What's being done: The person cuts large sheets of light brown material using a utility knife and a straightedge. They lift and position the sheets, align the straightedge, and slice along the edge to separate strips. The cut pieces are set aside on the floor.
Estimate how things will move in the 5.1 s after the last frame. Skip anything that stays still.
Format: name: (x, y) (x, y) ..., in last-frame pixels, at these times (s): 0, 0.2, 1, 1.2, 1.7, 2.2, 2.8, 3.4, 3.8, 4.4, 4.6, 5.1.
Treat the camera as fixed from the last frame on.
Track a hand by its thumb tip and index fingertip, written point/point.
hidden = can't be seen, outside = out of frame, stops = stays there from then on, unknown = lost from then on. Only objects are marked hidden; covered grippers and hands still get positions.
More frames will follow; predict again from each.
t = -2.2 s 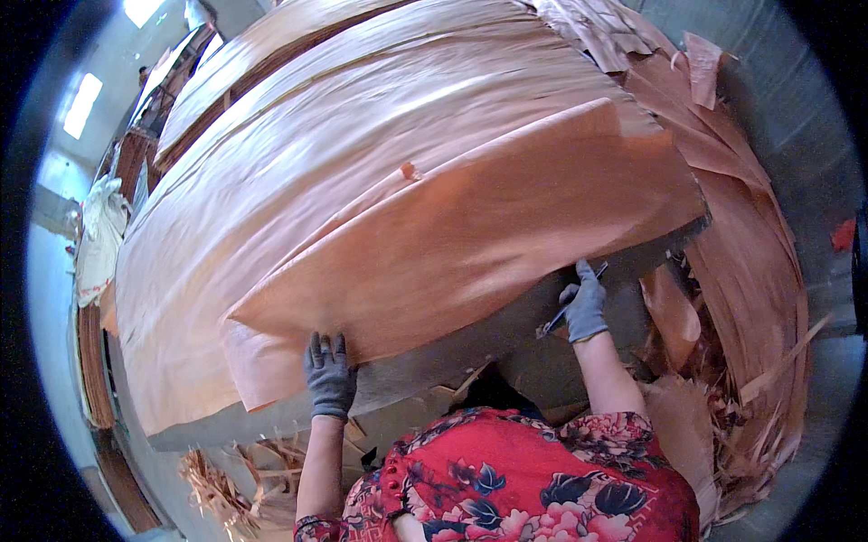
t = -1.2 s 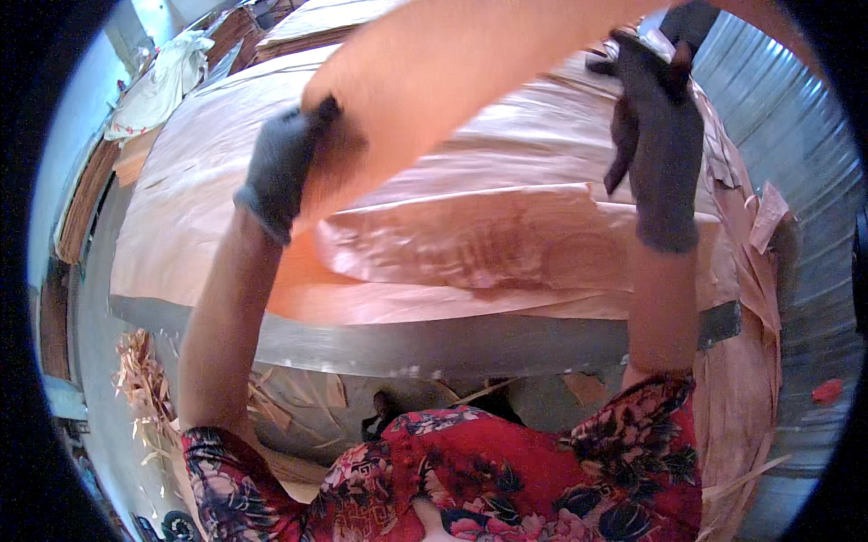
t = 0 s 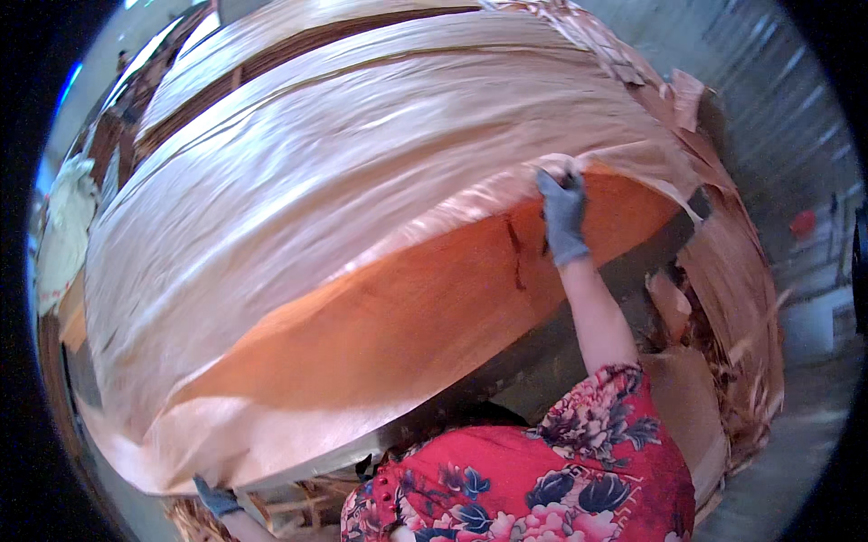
black utility knife: (547, 233) (502, 171) (535, 294) (546, 273) (558, 346) (491, 399) (445, 412) (408, 420) (405, 426) (334, 461) (363, 459) hidden
large light brown veneer sheet: (400, 318) (391, 277) (374, 290) (372, 298) (397, 324) (261, 394) (207, 416) (307, 363) (333, 354) (200, 419) (208, 430) (192, 430)
left hand: (195, 478)/(199, 470) (192, 467)/(198, 460) (171, 463)/(179, 456) (178, 463)/(183, 456) (198, 450)/(210, 443) (207, 454)/(212, 443) (192, 462)/(197, 458) (188, 467)/(199, 462) (192, 462)/(204, 458) (175, 475)/(180, 468) stops
right hand: (540, 170)/(549, 172) (475, 113)/(486, 113) (562, 239)/(552, 249) (563, 226)/(566, 230) (573, 301)/(575, 309) (500, 359)/(491, 342) (351, 386)/(361, 377) (414, 388)/(419, 392) (412, 392)/(413, 400) (330, 426)/(328, 428) (355, 429)/(353, 434) (278, 420)/(279, 428)

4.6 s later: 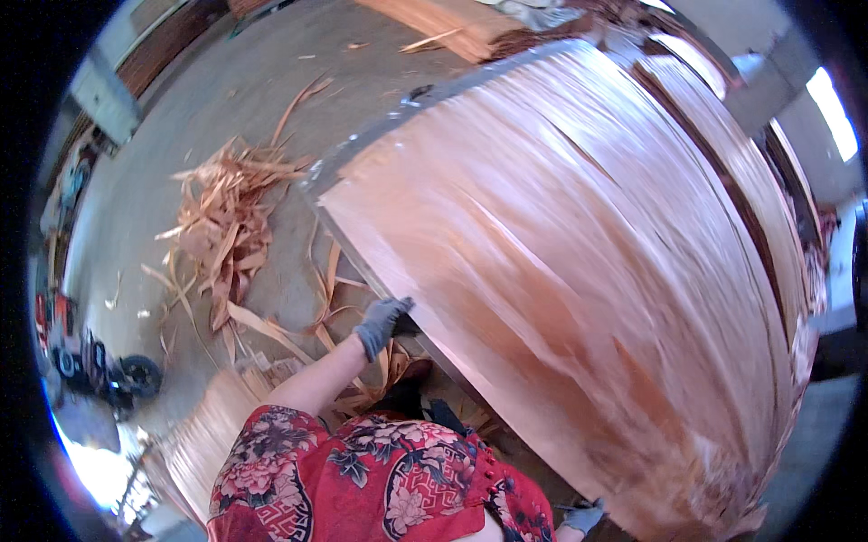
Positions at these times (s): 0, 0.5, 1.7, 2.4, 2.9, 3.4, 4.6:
black utility knife: (572, 508) hidden (575, 503) (569, 494) (572, 482) (577, 501) (616, 469)
large light brown veneer sheet: (522, 346) (530, 329) (504, 348) (519, 377) (571, 413) (592, 405) (532, 347)
left hand: (414, 294)/(417, 299) (411, 289)/(415, 299) (397, 284)/(400, 293) (364, 247)/(369, 239) (480, 307)/(490, 262) (492, 310)/(510, 266) (553, 358)/(573, 316)
right hand: (607, 497)/(598, 496) (599, 446)/(590, 448) (602, 492)/(595, 495) (592, 481)/(586, 487) (581, 470)/(570, 476) (594, 488)/(583, 492) (640, 453)/(633, 445)

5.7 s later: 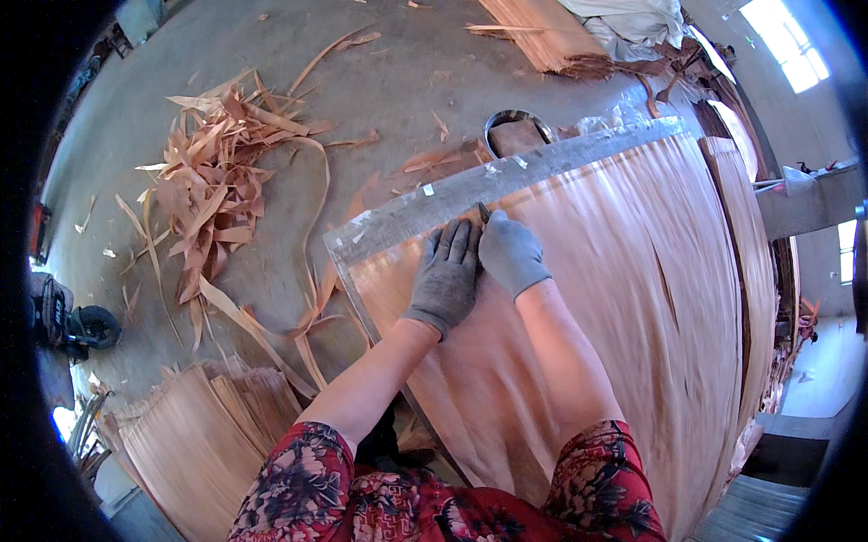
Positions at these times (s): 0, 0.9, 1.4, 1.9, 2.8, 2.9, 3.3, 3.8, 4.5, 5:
black utility knife: (483, 214) (559, 392) (580, 455) (582, 479) outside outside outside outside outside outside
left hand: (475, 267)/(475, 230) (490, 311)/(499, 275) (463, 259)/(471, 227) (556, 393)/(583, 383) (556, 429)/(576, 409) (584, 480)/(607, 471) (591, 526)/(612, 518) (600, 534)/(620, 528) outside outside
right hand: (490, 233)/(498, 230) (509, 350)/(510, 345) (567, 447)/(572, 436) (576, 467)/(575, 464) outside (606, 541)/(607, 538) outside/(608, 541) outside outside outside

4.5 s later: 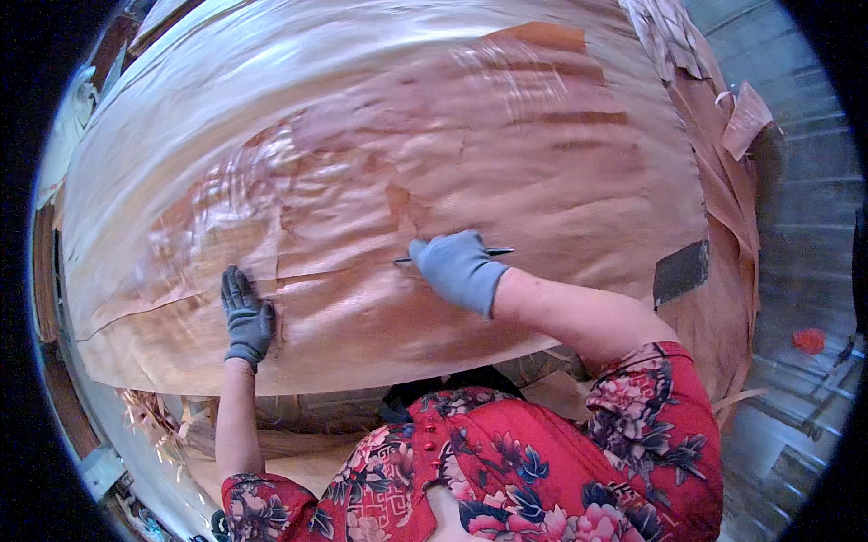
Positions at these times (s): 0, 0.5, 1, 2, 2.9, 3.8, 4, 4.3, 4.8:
black utility knife: (475, 253) (489, 253) (629, 259) (408, 55) outside (833, 260) (809, 270) (783, 262) (743, 244)
tapered light brown veneer strip: hidden hidden hidden (361, 165) (369, 66) (794, 233) (754, 223) (707, 229) (674, 244)
left hand: (264, 301)/(239, 268) (383, 268)/(347, 240) (362, 275)/(339, 239) (414, 271)/(379, 240) (418, 272)/(378, 240) (583, 179)/(609, 118) (593, 175)/(626, 106) (587, 212)/(606, 177) (585, 290)/(609, 266)
right hand: (429, 260)/(429, 256) (441, 261)/(439, 253) (594, 259)/(593, 256) (418, 81)/(404, 50) outside (833, 250)/(834, 249) (808, 262)/(809, 258) (780, 257)/(780, 254) (742, 244)/(743, 237)

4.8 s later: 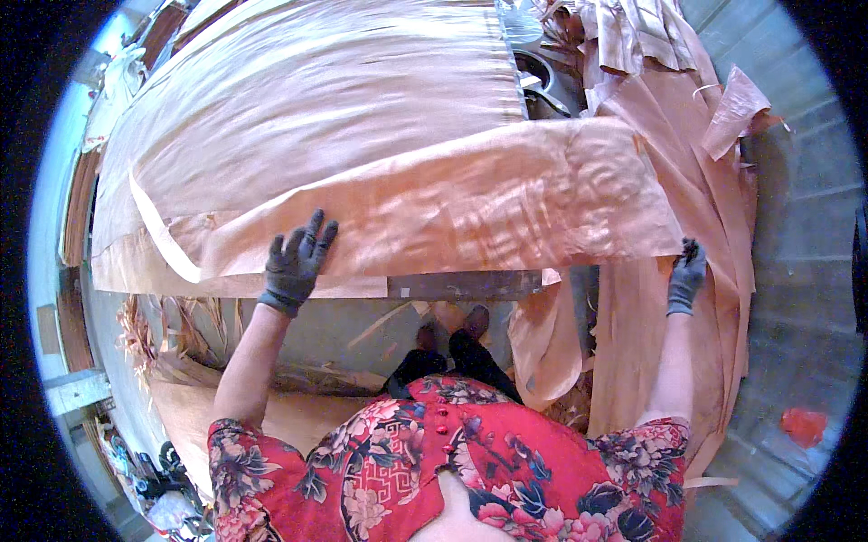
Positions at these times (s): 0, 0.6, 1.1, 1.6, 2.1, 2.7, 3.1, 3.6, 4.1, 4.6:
black utility knife: (689, 251) (656, 279) (495, 237) (520, 228) (537, 170) (539, 164) (538, 199) (537, 208) (534, 239) (526, 302)
tapered light brown veneer strip: (448, 206) (423, 228) (371, 229) (399, 227) stops
left hand: (309, 241)/(329, 218) (346, 257)/(361, 236) (325, 258)/(337, 227) (509, 207)/(498, 162) (509, 200)/(512, 168) (518, 191)/(521, 164) (518, 196)/(520, 165) (527, 211)/(518, 174) (526, 232)/(517, 190) (523, 231)/(514, 190)
right hand: (687, 251)/(689, 241) (666, 281)/(672, 275) (497, 209)/(494, 208) (519, 211)/(514, 222) (532, 178)/(541, 188) (533, 180)/(538, 186) (532, 216)/(541, 223) (536, 228)/(541, 230) (532, 256)/(541, 260) (519, 324)/(528, 328)

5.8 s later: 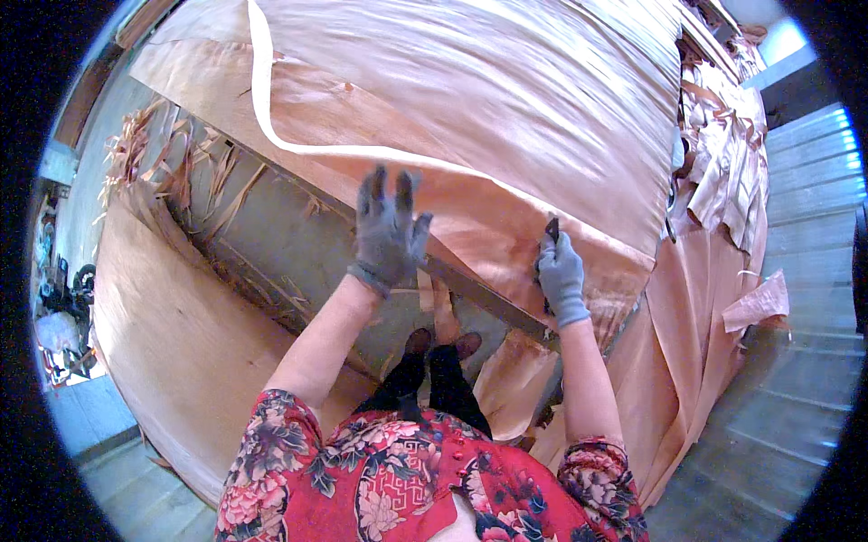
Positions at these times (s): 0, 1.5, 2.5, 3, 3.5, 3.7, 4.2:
black utility knife: (551, 236) (542, 229) (547, 230) (444, 181) (469, 234) (473, 241) (508, 322)
tapered light brown veneer strip: (468, 217) (474, 213) (460, 200) (401, 181) stops
left hand: (424, 213)/(407, 164) (446, 164)/(444, 116) (438, 200)/(425, 156) (426, 184)/(413, 149) (424, 186)/(410, 148) (452, 201)/(409, 145) unknown
right hand: (547, 239)/(551, 245) (539, 234)/(544, 244) (541, 233)/(546, 242) (447, 195)/(460, 195) (475, 252)/(483, 245) (481, 261)/(490, 258) (509, 344)/(518, 342)

